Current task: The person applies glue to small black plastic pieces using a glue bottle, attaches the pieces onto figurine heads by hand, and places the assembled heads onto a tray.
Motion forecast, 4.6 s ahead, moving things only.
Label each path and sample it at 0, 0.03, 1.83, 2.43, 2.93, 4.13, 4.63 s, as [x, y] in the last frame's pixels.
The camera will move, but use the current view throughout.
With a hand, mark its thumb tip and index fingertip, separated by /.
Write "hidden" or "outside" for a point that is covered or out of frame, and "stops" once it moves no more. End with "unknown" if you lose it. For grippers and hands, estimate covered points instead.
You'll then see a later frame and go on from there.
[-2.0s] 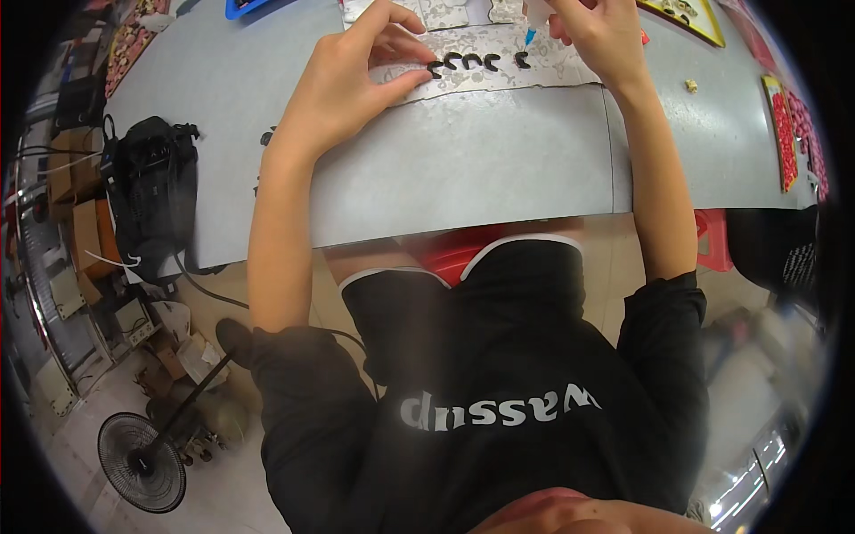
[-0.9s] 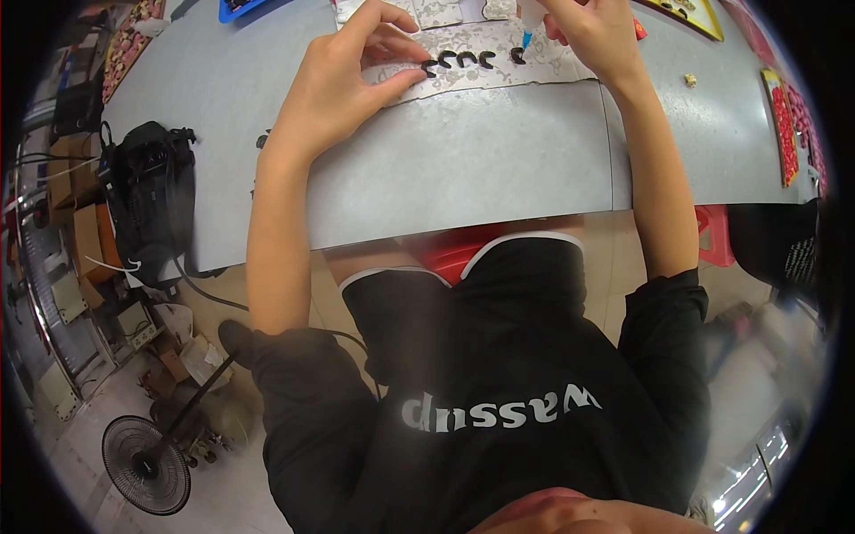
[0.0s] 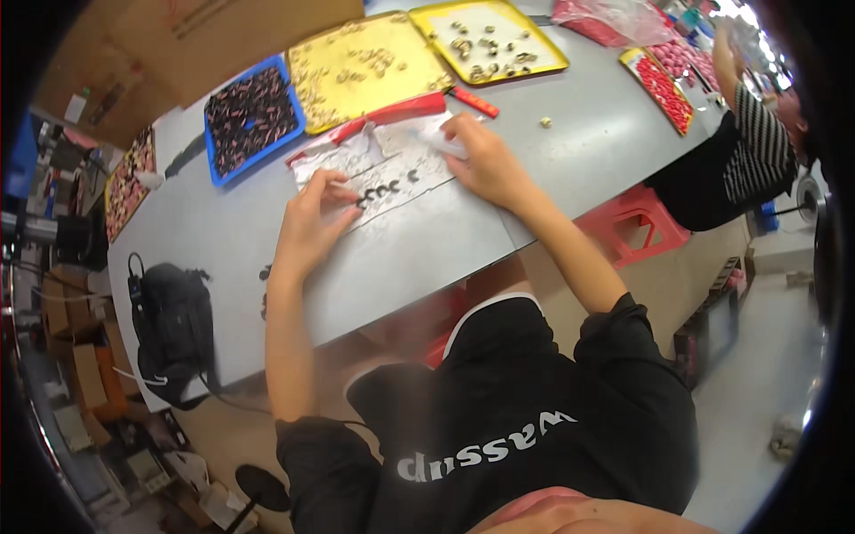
black curved plastic piece: [361, 203] [361, 201] [341, 173] [354, 182] [362, 206] stops
cream figurine head: [545, 121] [545, 121] [350, 166] [357, 180] [364, 204] stops
left hand: [356, 212]/[344, 185] [357, 211]/[345, 184] [349, 186]/[297, 177] [360, 191]/[313, 183] [371, 208]/[329, 202] [374, 209]/[334, 216] [376, 209]/[337, 213]
right hand: [447, 155]/[451, 134] [447, 157]/[451, 135] [358, 165]/[354, 158] [366, 177]/[354, 161] [377, 202]/[352, 175] [375, 208]/[358, 172] [374, 207]/[360, 174]

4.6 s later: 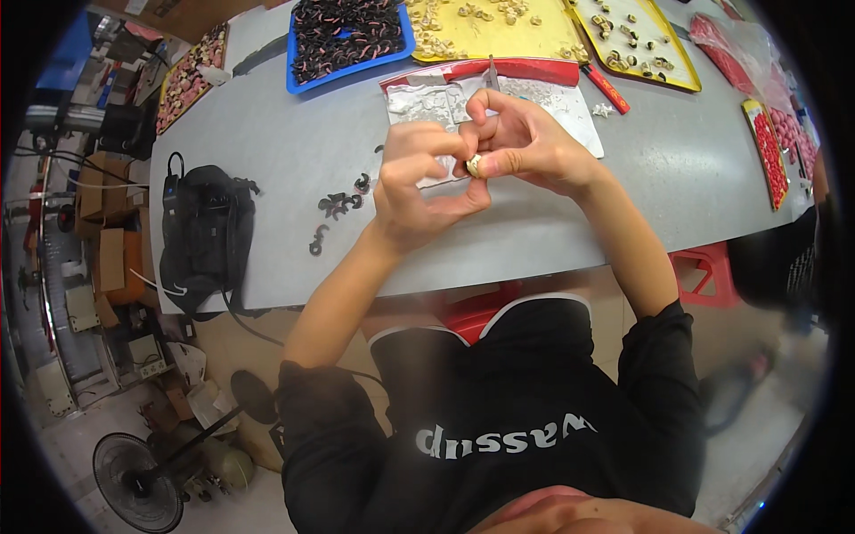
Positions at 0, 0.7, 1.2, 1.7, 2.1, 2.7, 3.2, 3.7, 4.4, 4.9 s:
black curved plastic piece: [473, 147] [473, 147] [473, 147] [462, 134] [458, 113] hidden hidden hidden hidden hidden
cream figurine head: [474, 166] [568, 140] [610, 131] stops
cream figurine head: hidden hidden hidden hidden [478, 101] [459, 125] [441, 122] [437, 124] [462, 129] [466, 133]
left hand: [478, 169]/[440, 164] [469, 157]/[466, 118] [469, 155]/[459, 115] [464, 141]/[437, 103] [465, 129]/[418, 100] [454, 142]/[414, 112] [438, 131]/[393, 115] [435, 136]/[391, 122] [460, 146]/[415, 128] [467, 151]/[428, 133]
right hand: [483, 170]/[474, 125] [609, 125]/[611, 115] [594, 58]/[595, 55] [562, 50]/[558, 38] [485, 105]/[483, 92] [474, 129]/[469, 125] [463, 121]/[453, 117] [461, 119]/[448, 115] [475, 128]/[466, 116] [479, 138]/[473, 104]

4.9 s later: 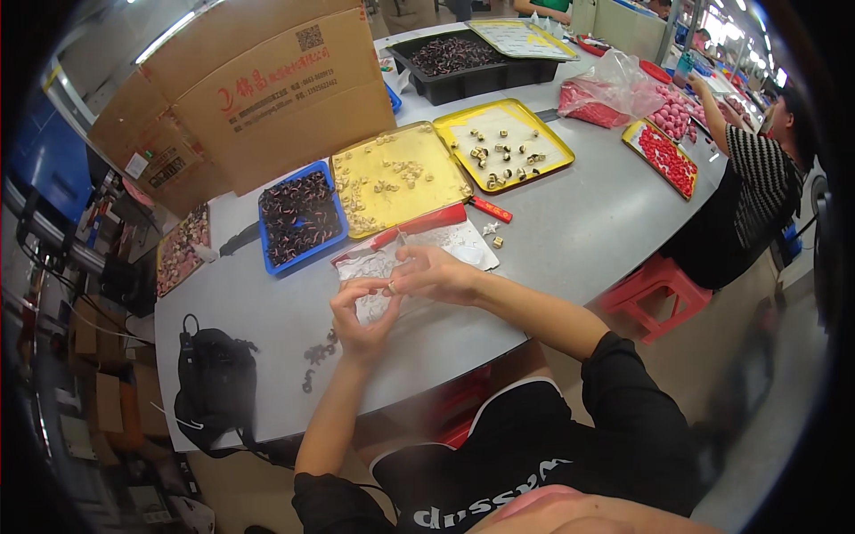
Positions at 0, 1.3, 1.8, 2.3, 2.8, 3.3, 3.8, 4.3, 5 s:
cream figurine head: [391, 284] hidden hidden hidden hidden hidden hidden [395, 289] [409, 297]
left hand: [397, 297]/[365, 291] [393, 300]/[366, 294] [395, 302]/[368, 293] [392, 300]/[368, 292] [393, 301]/[370, 294] [395, 299]/[370, 293] [393, 294]/[364, 290] [399, 294]/[374, 291] [413, 303]/[389, 296]
right hand: [400, 286]/[394, 262] [393, 297]/[383, 305] [393, 297]/[382, 306] [392, 294]/[385, 306] [393, 296]/[385, 308] [393, 294]/[385, 308] [391, 288]/[384, 298] [398, 292]/[390, 297] [408, 301]/[401, 308]

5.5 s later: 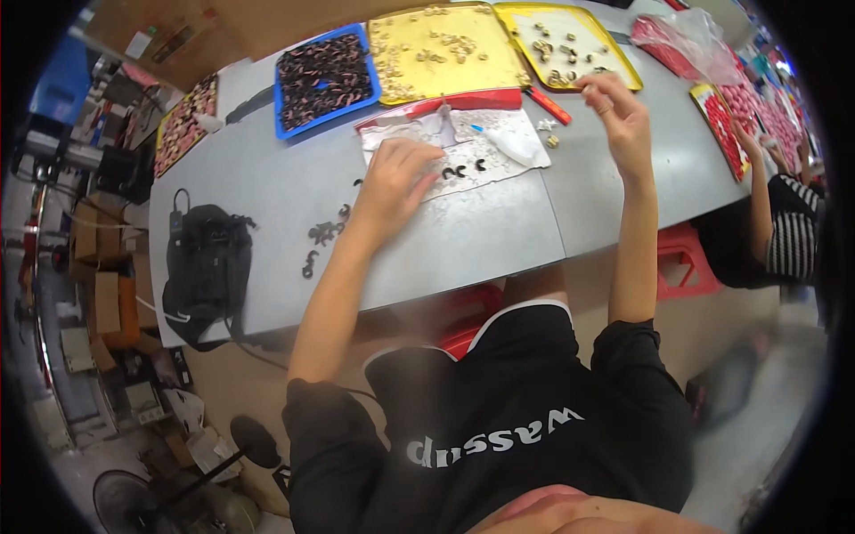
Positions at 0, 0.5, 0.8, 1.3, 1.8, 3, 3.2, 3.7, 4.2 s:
black curved plastic piece: [448, 172] [448, 172] [448, 172] hidden hidden [446, 120] [446, 121] [454, 127] [463, 140]
cream figurine head: [507, 162] [553, 150] [550, 144] stops
cream figurine head: hidden hidden hidden hidden hidden [447, 111] [448, 114] [457, 128] [466, 141]
left hand: [433, 177]/[436, 156] [436, 184]/[446, 155] [433, 185]/[439, 157] [432, 188]/[436, 154] [401, 169]/[386, 133] [441, 135]/[405, 106] [446, 137]/[411, 107] [457, 145]/[421, 114] [463, 150]/[437, 116]
right hand: [587, 93]/[576, 87] [558, 161]/[557, 145] [561, 99]/[562, 96] [516, 77]/[514, 75] [461, 87]/[459, 77] [456, 113]/[448, 107] [458, 114]/[451, 109] [466, 124]/[457, 119] [477, 139]/[455, 111]

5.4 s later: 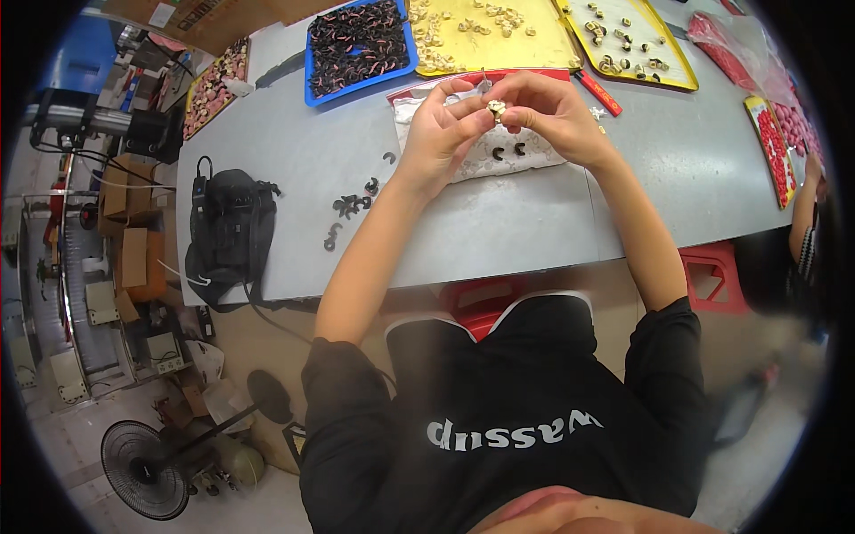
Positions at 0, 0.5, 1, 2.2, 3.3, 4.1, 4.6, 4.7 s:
black curved plastic piece: [497, 152] [497, 152] [497, 152] [468, 95] [478, 105] [492, 130] stops
cream figurine head: [496, 108] [533, 80] [589, 125] hidden hidden hidden hidden hidden
cream figurine head: hidden hidden hidden [485, 81] [486, 105] [500, 129] stops
left hand: [489, 114]/[467, 85] [504, 130]/[479, 103] [489, 166]/[476, 146] [477, 111]/[431, 85] [489, 120]/[442, 94] [502, 138]/[461, 110] stops
right hand: [501, 115]/[485, 103] [538, 91]/[530, 82] [583, 116]/[587, 109] [496, 78]/[488, 72] [497, 102]/[482, 87] [509, 131]/[488, 95] stops

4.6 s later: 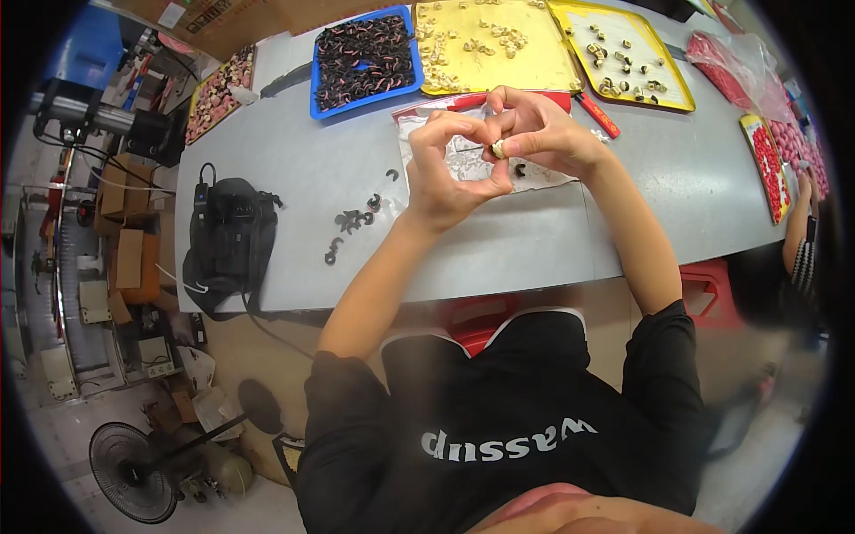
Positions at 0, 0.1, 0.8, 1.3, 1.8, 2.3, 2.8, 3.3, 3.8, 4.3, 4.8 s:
cream figurine head: [498, 150] [499, 146] [501, 146] [505, 151] [507, 154] [501, 148] [496, 147] [490, 149] [478, 137] [490, 137] [581, 110]
left hand: [504, 157]/[469, 130] [504, 158]/[466, 126] [500, 156]/[490, 91] [499, 165]/[497, 98] [499, 168]/[505, 103] [497, 163]/[499, 102] [496, 165]/[498, 98] [491, 163]/[496, 100] [475, 142]/[494, 99] [486, 142]/[480, 89] [487, 131]/[488, 117]
right hand: [508, 150]/[492, 116] [508, 149]/[491, 115] [505, 102]/[502, 90] [509, 109]/[513, 100] [534, 81]/[537, 72] [511, 108]/[511, 99] [524, 87]/[519, 76] [524, 88]/[522, 74] [518, 95]/[506, 80] [497, 153]/[486, 127] [585, 125]/[590, 113]

